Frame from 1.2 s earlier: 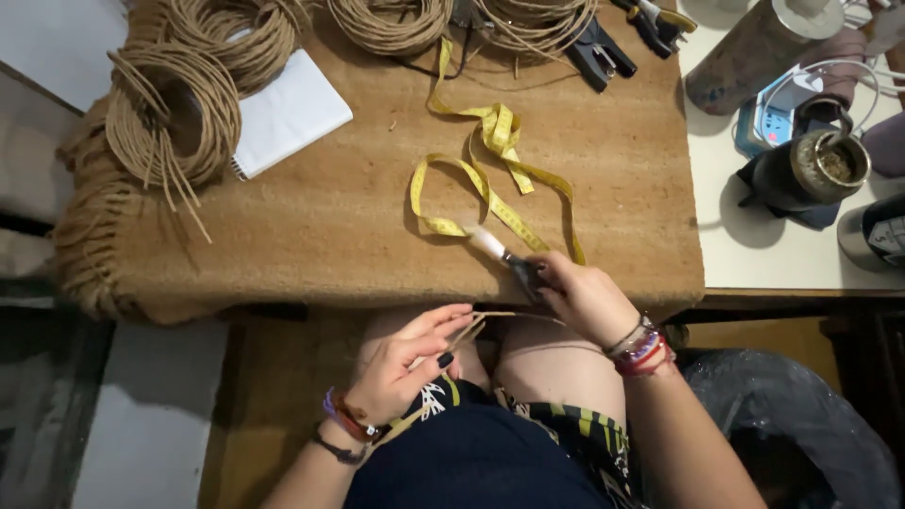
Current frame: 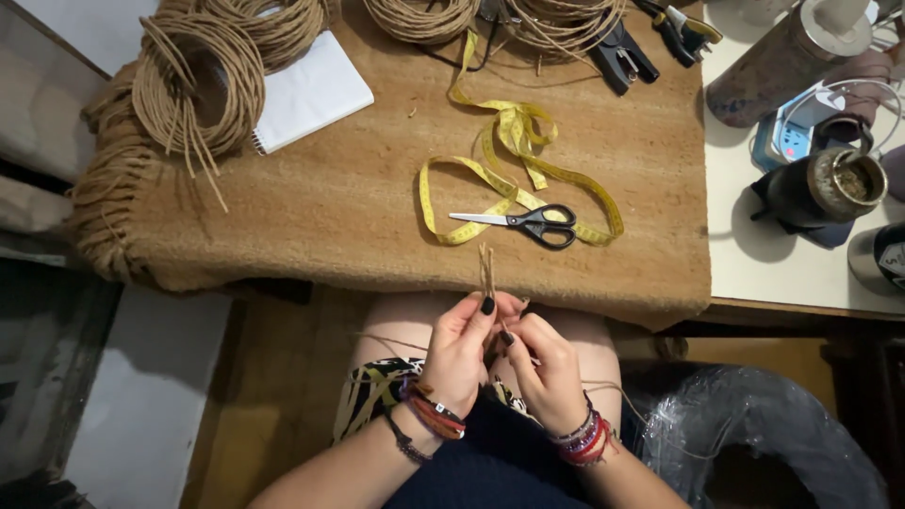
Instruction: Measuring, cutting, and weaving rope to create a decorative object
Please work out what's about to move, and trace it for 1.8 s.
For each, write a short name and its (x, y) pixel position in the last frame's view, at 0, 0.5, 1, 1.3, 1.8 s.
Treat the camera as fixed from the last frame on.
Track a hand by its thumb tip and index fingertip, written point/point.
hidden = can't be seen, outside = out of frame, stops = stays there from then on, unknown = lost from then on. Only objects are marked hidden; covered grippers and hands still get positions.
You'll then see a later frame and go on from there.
bunch of tan rope strands: (491, 314) (520, 325) (514, 360) (504, 313) (521, 372)
left hand: (489, 301)/(511, 309) (463, 289)/(441, 237) (505, 372)/(509, 338) (399, 317)/(398, 318) (541, 382)/(531, 355)
right hand: (509, 335)/(501, 343) (536, 331)/(538, 359) (537, 350)/(534, 362) (652, 342)/(638, 341) (556, 368)/(566, 380)

